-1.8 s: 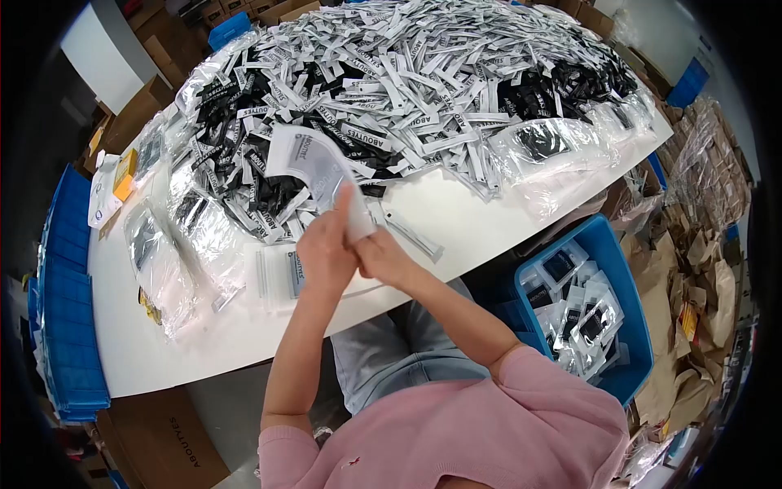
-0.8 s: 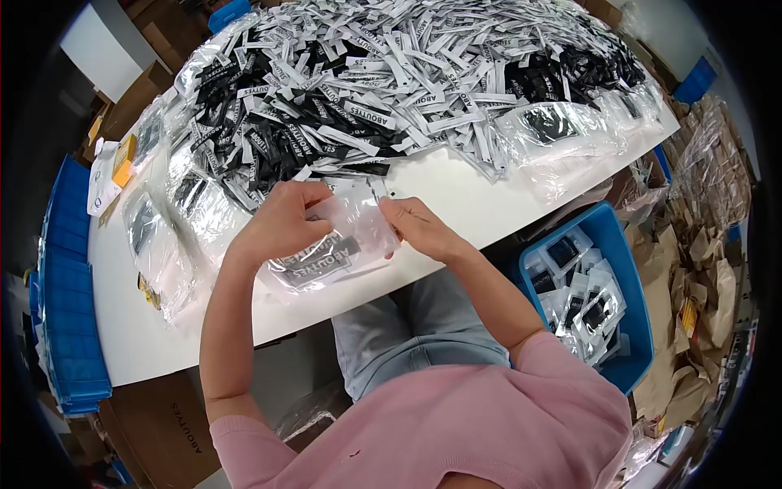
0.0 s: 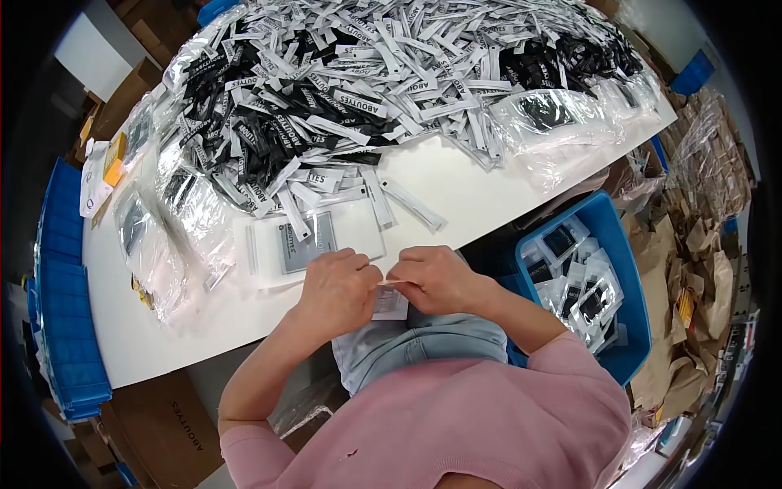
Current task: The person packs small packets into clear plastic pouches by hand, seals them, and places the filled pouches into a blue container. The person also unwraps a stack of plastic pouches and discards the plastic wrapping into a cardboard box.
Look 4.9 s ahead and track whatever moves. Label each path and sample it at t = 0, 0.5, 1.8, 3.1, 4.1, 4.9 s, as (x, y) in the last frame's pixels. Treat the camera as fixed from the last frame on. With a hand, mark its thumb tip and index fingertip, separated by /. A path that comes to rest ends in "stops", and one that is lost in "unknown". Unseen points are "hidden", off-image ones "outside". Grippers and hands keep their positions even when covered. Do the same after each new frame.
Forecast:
clear printed plastic pouch: (386, 301) hidden hidden (567, 286) stops
clear printed plastic pouch: (313, 241) (313, 241) (298, 227) (349, 201) (318, 116) (325, 180)
bunch of black and white packets: hidden hidden (344, 90) (381, 226) (383, 173) (324, 187)
left hand: (373, 282)/(370, 281) (362, 257)/(357, 218) (330, 258)/(330, 235) (380, 239)/(377, 226) (323, 192)/(349, 148) (360, 226)/(361, 171)
right hand: (399, 287)/(398, 282) (458, 224)/(457, 204) (349, 93)/(349, 88) (380, 233)/(393, 223) (370, 188)/(381, 167) (365, 214)/(361, 216)

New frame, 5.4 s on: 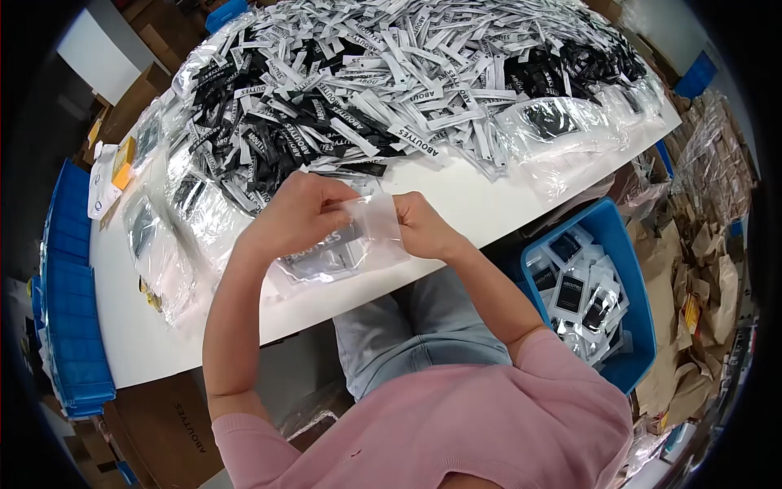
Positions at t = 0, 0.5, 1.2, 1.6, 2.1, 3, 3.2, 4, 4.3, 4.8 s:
clear printed plastic pouch: (340, 242) (350, 251) (356, 286) (376, 286) (585, 287) hidden hidden hidden hidden hidden
clear printed plastic pouch: (303, 247) (303, 247) (303, 247) (303, 247) (303, 247) (325, 222) (324, 215) (356, 217) (350, 219) (361, 271)
bunch of black and white packets: (325, 246) (332, 265) (351, 284) (370, 287) (583, 288) hidden hidden hidden hidden hidden
bunch of black and white packets: hidden hidden hidden hidden hidden hidden (368, 101) (407, 191) (394, 241) (392, 260)
left hand: (337, 221)/(350, 195) (343, 258)/(354, 239) (364, 225)/(358, 236) (375, 254)/(370, 249) (335, 281)/(329, 263) (325, 255)/(328, 240) (319, 253)/(322, 244) (376, 251)/(377, 228) (376, 243)/(389, 237) (370, 239)/(374, 228)
right hand: (374, 225)/(364, 218) (371, 239)/(367, 233) (373, 238)/(375, 236) (389, 254)/(401, 251) (575, 231)/(585, 218) (359, 123)/(360, 119) (362, 113)/(370, 110) (393, 210)/(402, 219) (386, 251)/(386, 233) (391, 273)/(389, 260)

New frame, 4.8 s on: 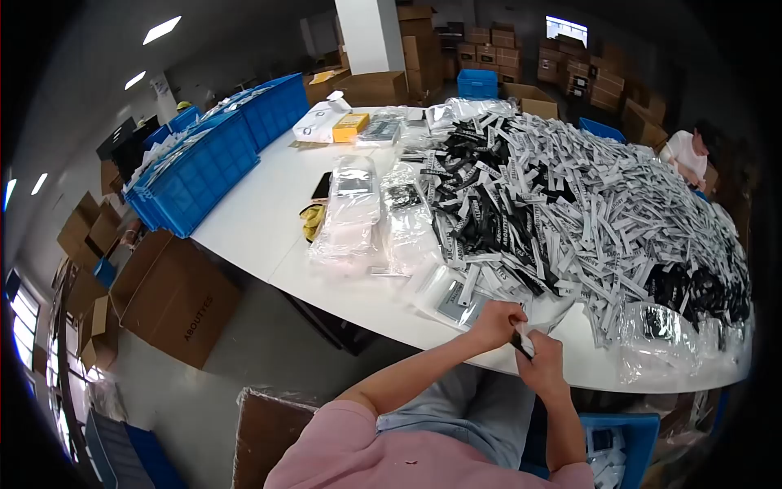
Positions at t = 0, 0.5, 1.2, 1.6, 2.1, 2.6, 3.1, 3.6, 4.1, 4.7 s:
clear printed plastic pouch: (546, 313) (538, 274) (517, 290) (513, 290) (510, 282) (508, 330) (503, 339) (496, 355) (521, 359) hidden
bunch of black and white packets: (523, 341) (544, 318) (522, 320) (504, 300) (500, 286) (486, 329) (483, 344) (476, 363) (503, 369) hidden
left hand: (514, 323)/(522, 319) (527, 299)/(546, 270) (511, 331)/(532, 299) (512, 340)/(542, 310) (509, 335)/(536, 303) (499, 323)/(511, 311) (502, 331)/(503, 328) (508, 338)/(498, 340) (513, 353)/(510, 349) (489, 346)/(506, 323)
right hand: (515, 349)/(521, 340) (536, 323)/(549, 307) (516, 331)/(515, 330) (523, 328)/(522, 330) (516, 323)/(517, 321) (518, 341)/(512, 334) (511, 342)/(506, 343) (512, 346)/(510, 350) (519, 361)/(521, 356) (551, 332)/(552, 327)

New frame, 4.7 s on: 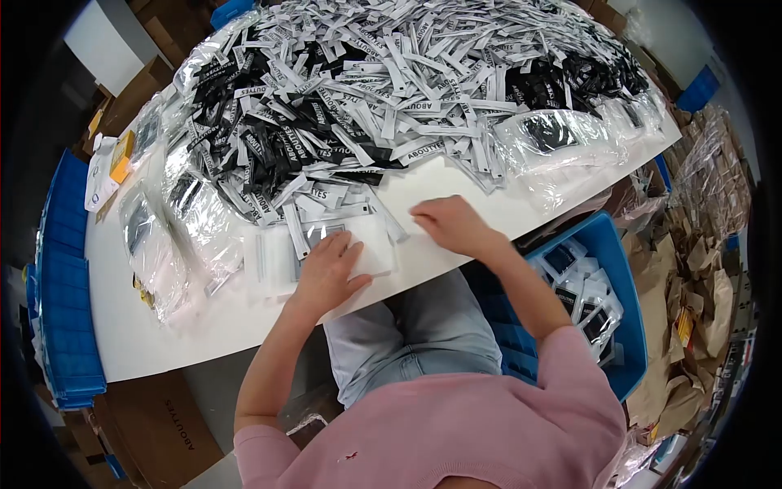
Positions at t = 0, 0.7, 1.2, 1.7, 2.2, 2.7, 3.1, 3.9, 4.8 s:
clear printed plastic pouch: (320, 248) (320, 248) (320, 248) (320, 248) (321, 236) (316, 230) (331, 233) (358, 230) (376, 201)
bunch of black and white packets: hidden hidden hidden (357, 130) (370, 157) (413, 133) (411, 202) (421, 206) (375, 260)
left hand: (361, 279)/(359, 245) (350, 284)/(342, 253) unknown
right hand: (419, 221)/(416, 213) (362, 149)/(366, 145) (392, 137)/(393, 134) (351, 141)/(355, 143) (376, 174)/(376, 163) (398, 148)/(400, 146) (389, 216)/(397, 220) (402, 223)/(410, 240) (383, 263)/(381, 242)

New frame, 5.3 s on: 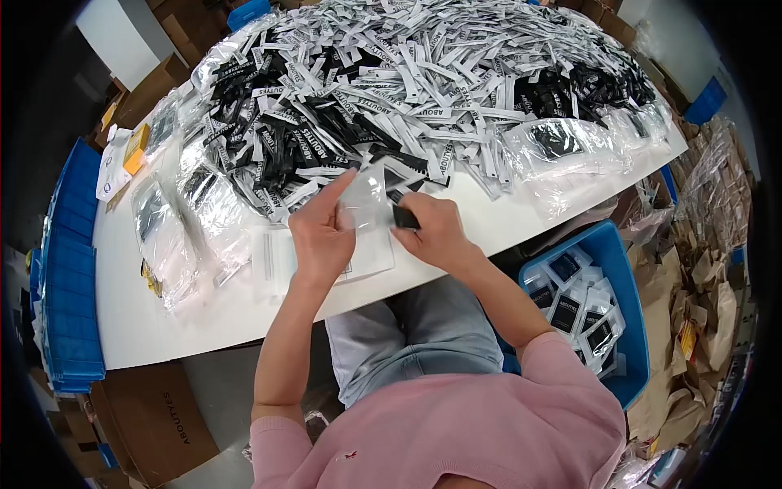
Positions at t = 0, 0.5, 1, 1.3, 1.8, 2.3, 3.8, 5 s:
clear printed plastic pouch: (370, 196) (342, 150) (334, 197) (330, 193) (353, 189) (354, 207) (348, 211) (383, 330)
bunch of black and white packets: (402, 208) (372, 208) (342, 207) (330, 199) (349, 193) (342, 210) (349, 211) (382, 335)
left hand: (342, 214)/(351, 175) (353, 217)/(352, 170) (376, 245)/(393, 198) (374, 244)/(385, 196) (397, 266)/(397, 208) (352, 212)/(350, 195) (357, 220)/(348, 203) (384, 287)/(376, 301)
right hand: (393, 229)/(401, 211) (361, 218)/(354, 220) (381, 223)/(380, 213) (382, 227)/(379, 228) (393, 222)/(394, 208) (399, 236)/(400, 221) (390, 250)/(382, 241) (404, 299)/(407, 294)

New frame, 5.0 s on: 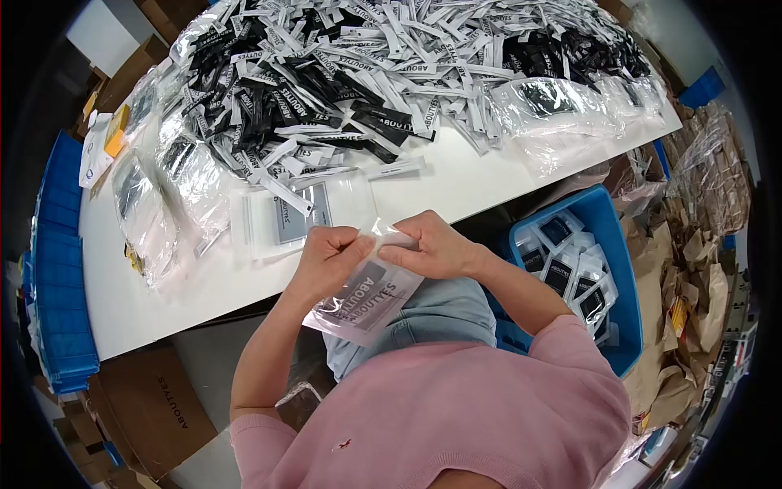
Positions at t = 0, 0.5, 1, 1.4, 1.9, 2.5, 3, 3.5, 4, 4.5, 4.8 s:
clear printed plastic pouch: (367, 290) (422, 287) hidden hidden hidden hidden hidden hidden hidden hidden hidden
clear printed plastic pouch: (304, 214) (304, 214) (319, 209) (324, 181) (312, 171) (300, 165) (329, 138) (321, 131) (299, 116) (202, 68) (239, 62)
bunch of black and white packets: (365, 295) (422, 288) hidden hidden hidden hidden hidden hidden hidden hidden hidden
bunch of black and white packets: hidden hidden hidden (396, 148) (366, 119) (373, 191) (395, 147) (355, 189) (340, 188) (358, 134) (349, 144)
long black packet: (370, 147) (370, 147) (370, 147) (414, 173) (398, 155) stops
left hand: (366, 243)/(358, 258) (391, 270)/(386, 269) (340, 234)/(334, 214) (311, 218)/(314, 208) (314, 221)/(315, 205) (303, 207)/(299, 187) (350, 208)/(359, 185) (334, 185)/(344, 177) (343, 193)/(345, 175) (289, 152)/(313, 110) (302, 149)/(309, 101)
right hand: (388, 255)/(391, 250) (452, 265)/(453, 262) (412, 184)/(401, 176) (395, 166)/(396, 154) (375, 122)/(376, 109) (349, 193)/(365, 191) (373, 165)/(379, 175) (345, 204)/(341, 173) (342, 200)/(337, 173) (339, 150)/(347, 134) (325, 156)/(329, 152)

